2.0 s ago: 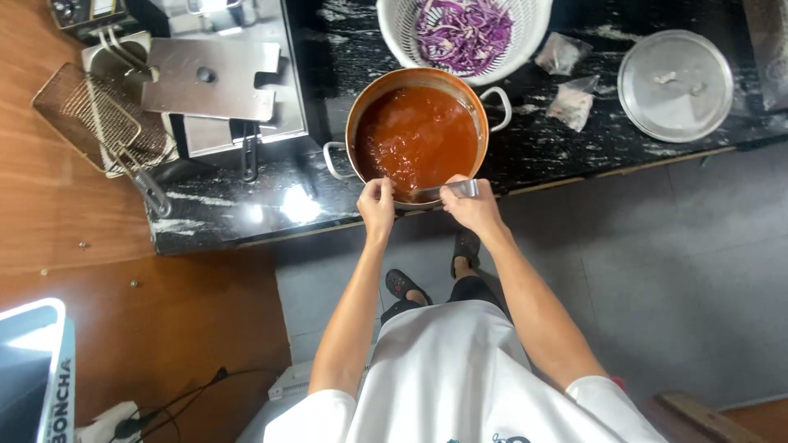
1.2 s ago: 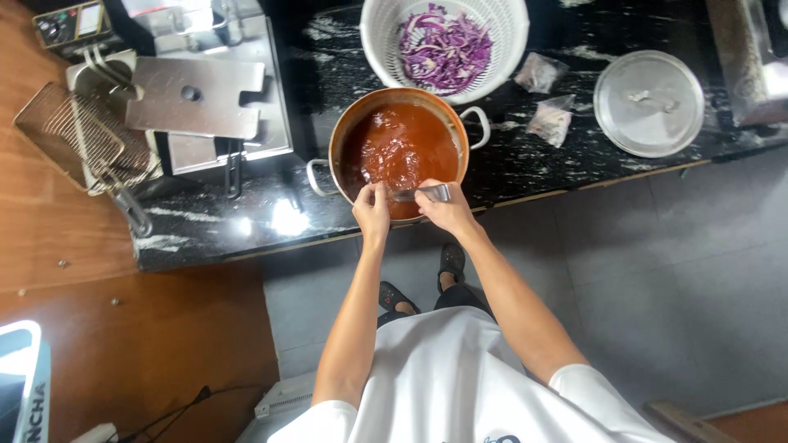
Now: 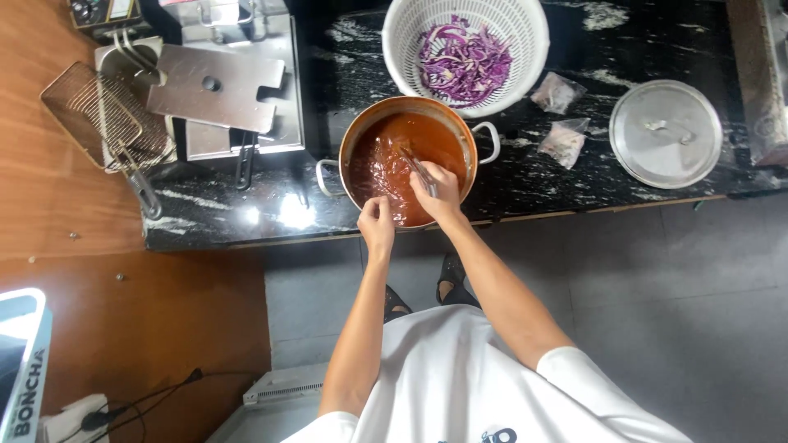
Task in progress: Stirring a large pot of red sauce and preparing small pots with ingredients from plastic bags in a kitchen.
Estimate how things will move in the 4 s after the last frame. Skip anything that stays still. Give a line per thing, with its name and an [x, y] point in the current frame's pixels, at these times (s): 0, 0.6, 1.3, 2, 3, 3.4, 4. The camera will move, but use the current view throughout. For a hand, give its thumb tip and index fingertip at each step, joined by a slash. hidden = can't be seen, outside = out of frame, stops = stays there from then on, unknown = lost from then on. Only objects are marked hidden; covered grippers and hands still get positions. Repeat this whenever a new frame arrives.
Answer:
metal tongs: [420, 172] [444, 179] [455, 182] [443, 197] [424, 175] [460, 194] [450, 203]
left hand: [383, 197]/[387, 199] [394, 193]/[397, 196] [390, 191]/[395, 195] [392, 188]/[395, 194] [419, 221]/[352, 193] stops
right hand: [412, 174]/[414, 168] [441, 180]/[442, 176] [452, 181]/[453, 178] [441, 198]/[439, 201] [419, 182]/[420, 170] [456, 198]/[456, 191] [447, 207]/[446, 201]

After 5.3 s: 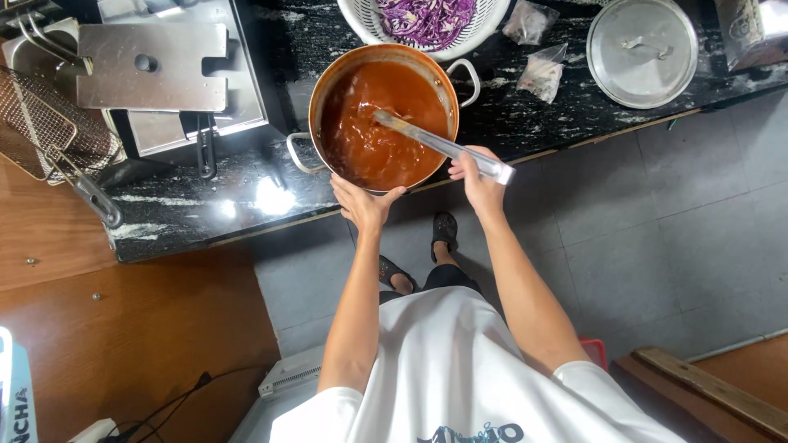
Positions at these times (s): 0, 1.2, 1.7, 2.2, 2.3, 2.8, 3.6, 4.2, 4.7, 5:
metal tongs: [443, 145] [445, 147] [397, 146] [438, 157] [442, 147] [428, 175] [446, 157] [449, 168] [405, 163] [456, 151]
right hand: [463, 153]/[459, 150] [468, 158]/[466, 153] [394, 150]/[395, 142] [442, 160]/[441, 161] [438, 147]/[439, 140] [428, 176]/[427, 174] [439, 158]/[439, 155] [449, 171]/[446, 166] [402, 171]/[398, 159] [449, 154]/[448, 151]

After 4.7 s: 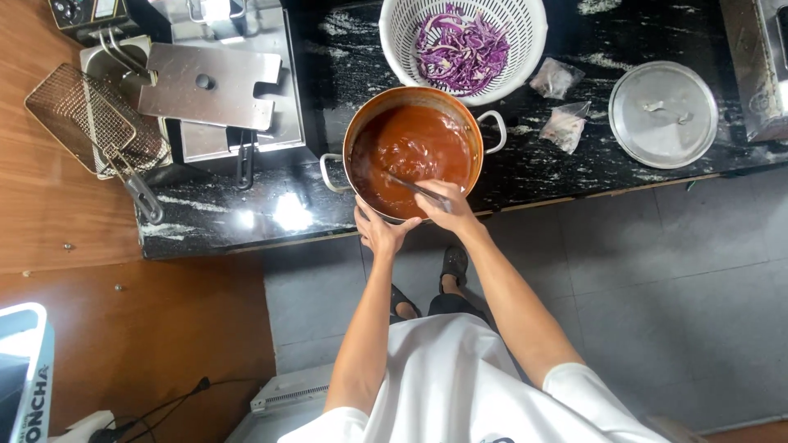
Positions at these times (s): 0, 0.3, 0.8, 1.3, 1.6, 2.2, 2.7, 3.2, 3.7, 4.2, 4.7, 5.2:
metal tongs: [420, 191] [469, 184] [466, 188] [436, 187] [485, 175] [480, 184] [449, 189] [441, 171] [452, 192] [453, 180] [445, 182] [462, 192]
left hand: [420, 222]/[356, 196] [420, 220]/[356, 195] [420, 220]/[356, 194] [422, 220]/[356, 196] [425, 219]/[360, 195] [426, 218]/[363, 194] [426, 221]/[365, 197] [425, 219]/[363, 196] [425, 217]/[362, 195] [440, 216]/[382, 190] [427, 208]/[412, 161] [439, 213]/[414, 159]
right hand: [417, 198]/[414, 186] [462, 186]/[461, 183] [464, 186]/[462, 186] [436, 187]/[434, 183] [485, 173]/[482, 176] [480, 178]/[476, 182] [450, 184]/[446, 184] [442, 171]/[439, 166] [452, 190]/[449, 188] [459, 182]/[458, 178] [446, 179]/[442, 180] [459, 190]/[456, 190]

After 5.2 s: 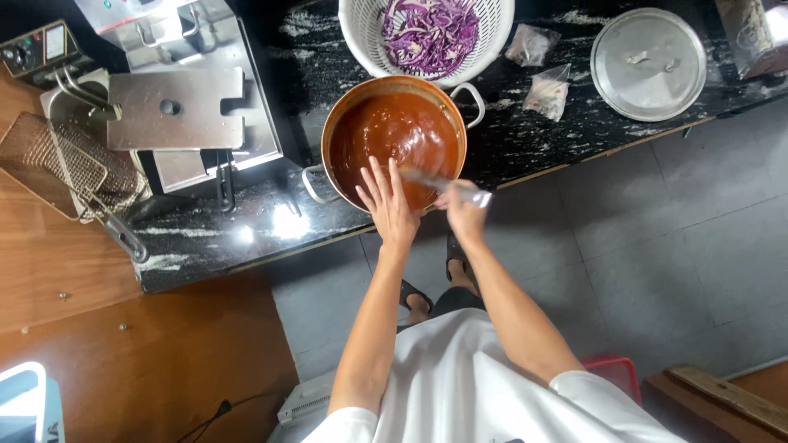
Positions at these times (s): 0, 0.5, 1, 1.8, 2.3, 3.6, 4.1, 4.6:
metal tongs: [446, 186] [440, 166] [421, 159] [409, 165] [402, 180] [423, 183] [443, 177] [443, 176]
left hand: [424, 212]/[389, 160] [416, 213]/[386, 165] [417, 215]/[377, 166] [418, 214]/[374, 167] [407, 209]/[354, 179] [400, 178]/[348, 175] stops
right hand: [442, 184]/[440, 184] [443, 165]/[439, 163] [425, 159]/[421, 159] [413, 164]/[412, 159] [404, 181]/[406, 175] [427, 184]/[426, 180] [443, 174]/[440, 174] [440, 178]/[437, 176]

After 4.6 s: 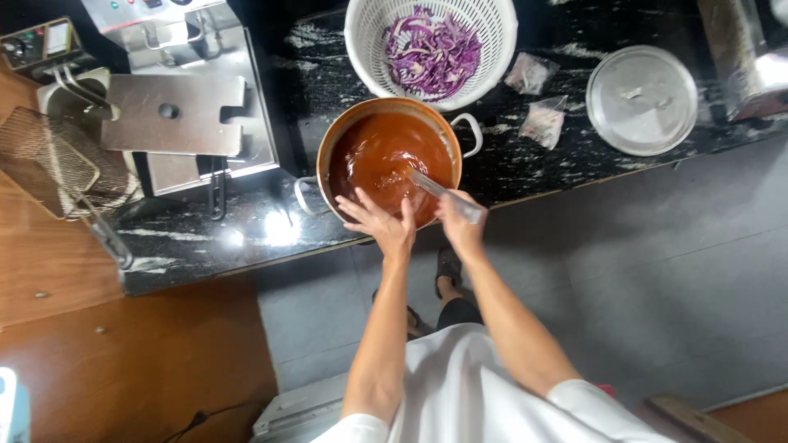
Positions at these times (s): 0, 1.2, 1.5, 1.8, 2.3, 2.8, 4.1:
metal tongs: [445, 196] [432, 205] [413, 175] [450, 210] [427, 208] [461, 203] [420, 209]
right hand: [442, 197]/[439, 195] [434, 203]/[431, 202] [411, 179]/[409, 172] [455, 205]/[451, 207] [433, 205]/[430, 203] [455, 205]/[453, 202] [429, 215]/[432, 205]

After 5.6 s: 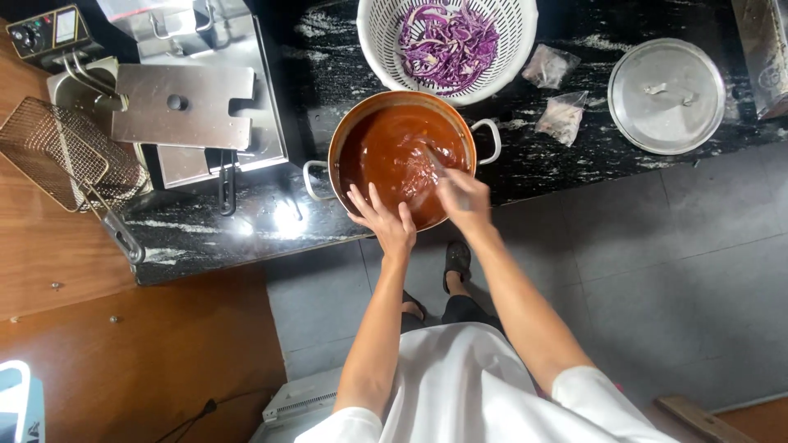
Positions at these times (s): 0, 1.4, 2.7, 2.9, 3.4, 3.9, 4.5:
metal tongs: [445, 176] [528, 238] [508, 156] stops
small clear plastic bag of pale ingredients: [561, 118] [561, 118] [561, 118] [561, 118] [630, 166] [778, 179] outside
left hand: [403, 202]/[370, 184] [472, 236]/[461, 229] [482, 173]/[472, 160] [516, 152]/[506, 126] [634, 138]/[631, 143] [771, 151]/[766, 146] outside
right hand: [443, 180]/[443, 169] [525, 252]/[529, 233] [513, 183]/[513, 165] [512, 169]/[520, 152] [625, 181]/[640, 174] [765, 188]/[758, 184] outside

